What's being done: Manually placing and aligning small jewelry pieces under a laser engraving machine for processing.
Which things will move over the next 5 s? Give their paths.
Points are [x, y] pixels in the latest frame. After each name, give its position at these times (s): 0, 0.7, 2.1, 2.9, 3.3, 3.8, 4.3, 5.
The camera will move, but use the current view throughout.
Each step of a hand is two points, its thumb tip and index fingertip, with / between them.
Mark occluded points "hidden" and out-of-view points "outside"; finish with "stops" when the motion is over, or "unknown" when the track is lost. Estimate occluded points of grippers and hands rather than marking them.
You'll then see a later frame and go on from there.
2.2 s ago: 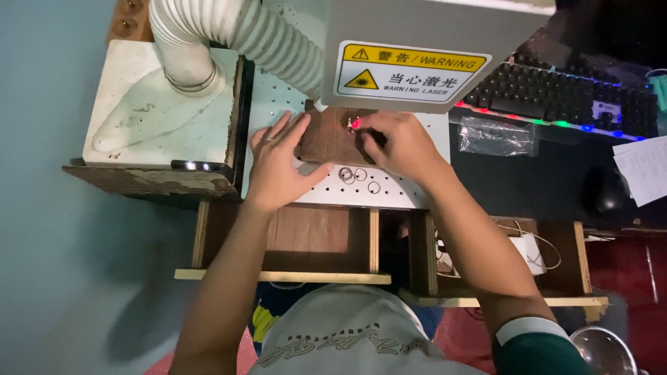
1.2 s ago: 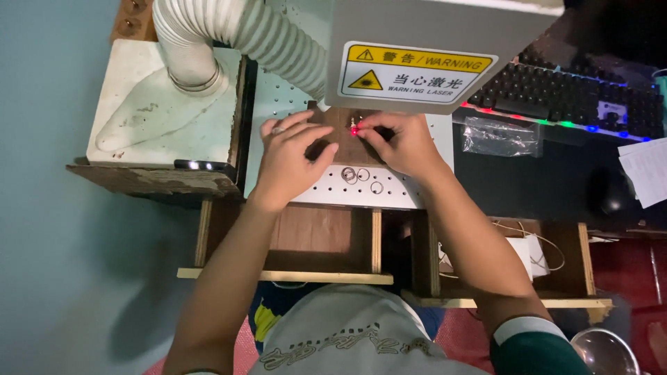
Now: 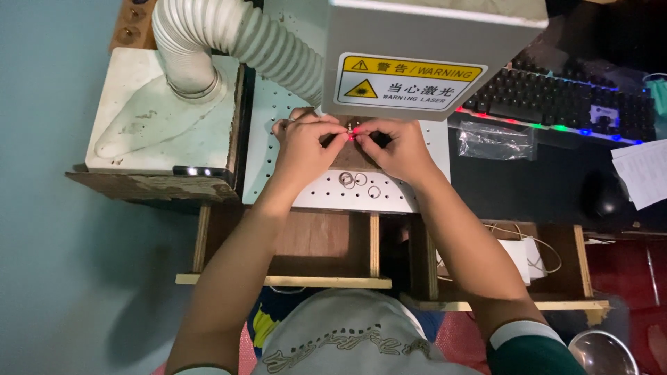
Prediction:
left hand: [343, 136]/[345, 136] [341, 142]/[338, 126] [331, 172]/[303, 116] [332, 172]/[302, 117] [331, 173]/[299, 117] [329, 175]/[298, 118] [329, 176]/[297, 118] [338, 180]/[338, 179]
right hand: [361, 139]/[354, 130] [369, 142]/[371, 130] [385, 174]/[393, 124] [384, 176]/[392, 127] [386, 177]/[418, 104] [430, 156]/[486, 90] [413, 119]/[432, 88] [363, 98]/[366, 99]

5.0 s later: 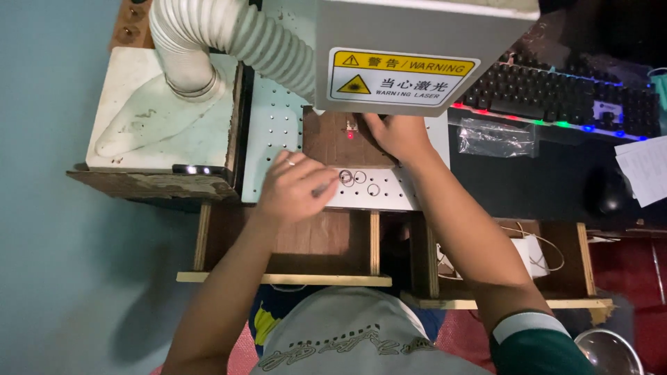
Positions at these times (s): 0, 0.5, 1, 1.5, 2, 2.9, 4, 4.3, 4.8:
small metal ring: [348, 180] [347, 177] [345, 151] [352, 139] [352, 133] stops
left hand: [337, 178]/[337, 177] [347, 179]/[346, 178] [334, 155]/[341, 147] [344, 146]/[347, 137] [344, 133]/[346, 128] [344, 132]/[345, 132] [345, 133]/[345, 132] [334, 140]/[325, 123] [323, 167]/[300, 120]
right hand: [362, 95]/[364, 96] [381, 112]/[380, 97] [361, 157]/[358, 148] [358, 140]/[359, 142] [363, 136]/[358, 130] [364, 137]/[358, 131] [364, 135]/[359, 127] [377, 127]/[385, 105] [381, 174]/[391, 120]

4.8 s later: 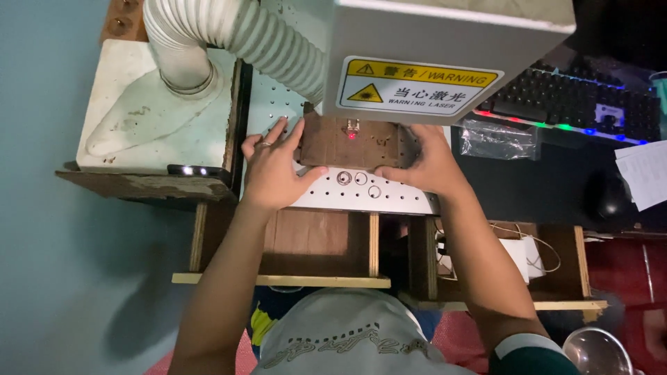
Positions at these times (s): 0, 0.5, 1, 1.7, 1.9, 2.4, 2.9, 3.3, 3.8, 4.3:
left hand: [323, 168]/[300, 120] [323, 169]/[300, 119] [325, 170]/[301, 121] [324, 169]/[300, 120] [325, 169]/[301, 120] [324, 171]/[299, 119] [322, 173]/[298, 116] [332, 183]/[330, 181] [344, 183]/[342, 185] [334, 171]/[337, 169]
right hand: [382, 176]/[394, 121] [386, 179]/[398, 123] [388, 180]/[399, 125] [393, 180]/[405, 126] [386, 179]/[398, 123] [385, 180]/[403, 116] [359, 137]/[364, 119] [368, 101]/[368, 96] [377, 114]/[374, 105] [368, 139]/[368, 134]

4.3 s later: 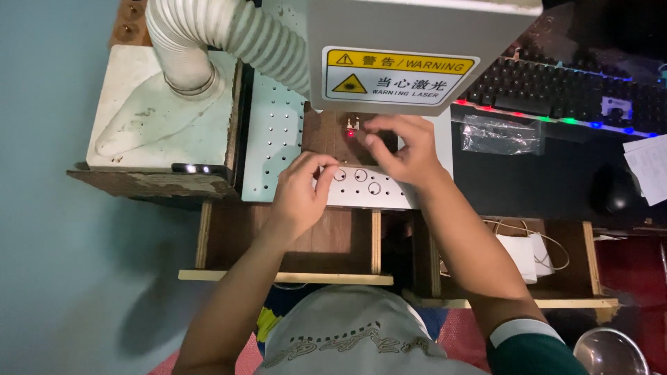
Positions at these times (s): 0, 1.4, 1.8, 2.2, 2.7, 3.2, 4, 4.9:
small metal ring: [343, 164] [357, 153] [352, 155] [359, 138] [353, 131] stops
left hand: [332, 167]/[335, 165] [336, 169]/[337, 165] [345, 164]/[339, 157] [342, 162]/[335, 156] [342, 155]/[331, 143] [340, 138]/[339, 131] [343, 132]/[341, 131] [335, 142]/[325, 126]
right hand: [364, 134]/[364, 129] [365, 154]/[366, 150] [359, 155]/[359, 154] [366, 139]/[362, 141] [361, 133]/[357, 128] [363, 139]/[360, 128] [367, 132]/[357, 126] [382, 135]/[397, 90]

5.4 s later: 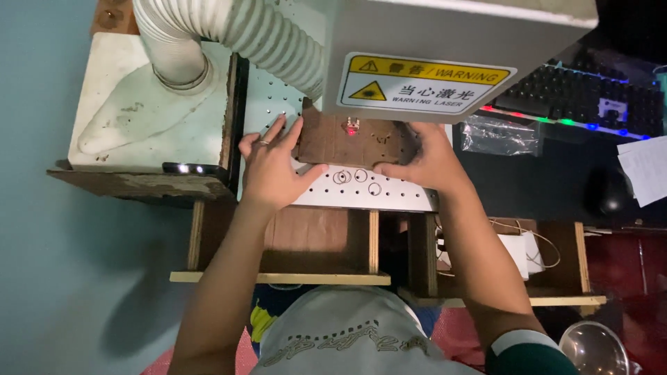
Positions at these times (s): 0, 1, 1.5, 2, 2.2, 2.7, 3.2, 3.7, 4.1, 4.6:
small metal ring: [345, 176] [345, 176] [345, 176] [345, 176] [345, 176] [345, 174] [344, 172] [345, 154] [351, 149] [354, 151]
left hand: [327, 167]/[299, 118] [326, 167]/[298, 118] [325, 166]/[297, 116] [321, 168]/[297, 118] [319, 167]/[310, 146] [352, 182]/[343, 185] [350, 178]/[344, 181] [331, 161]/[338, 159] [340, 149]/[346, 149] [347, 150]/[350, 146]
right hand: [377, 170]/[388, 113] [375, 169]/[389, 104] [376, 171]/[392, 102] [383, 140]/[396, 96] [353, 126]/[355, 119] [369, 93]/[369, 92] [393, 109]/[391, 83] [359, 158]/[361, 145] [358, 154]/[356, 157] [353, 157]/[358, 156]

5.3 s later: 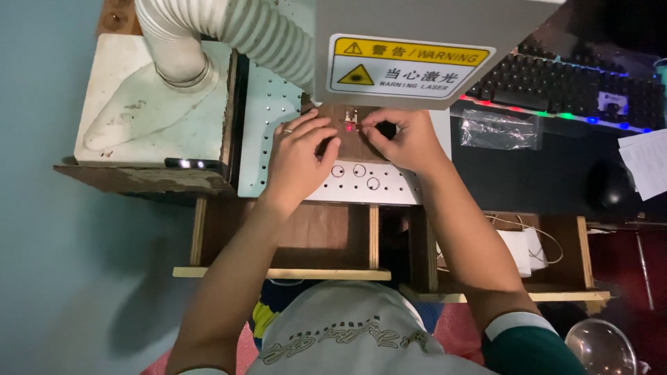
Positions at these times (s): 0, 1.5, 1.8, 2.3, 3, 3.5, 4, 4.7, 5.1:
left hand: [338, 139]/[335, 133] [341, 123]/[340, 123] [325, 138]/[315, 114] [325, 160]/[297, 115] [325, 161]/[298, 115] [324, 160]/[297, 113] [327, 162]/[296, 112] [328, 163]/[310, 115] [326, 162]/[305, 119]
right hand: [367, 129]/[363, 124] [366, 127]/[357, 122] [380, 137]/[391, 93] [379, 162]/[398, 89] [378, 164]/[393, 95] [380, 164]/[394, 100] [376, 167]/[394, 93] [360, 125]/[354, 107] [370, 88]/[369, 79]

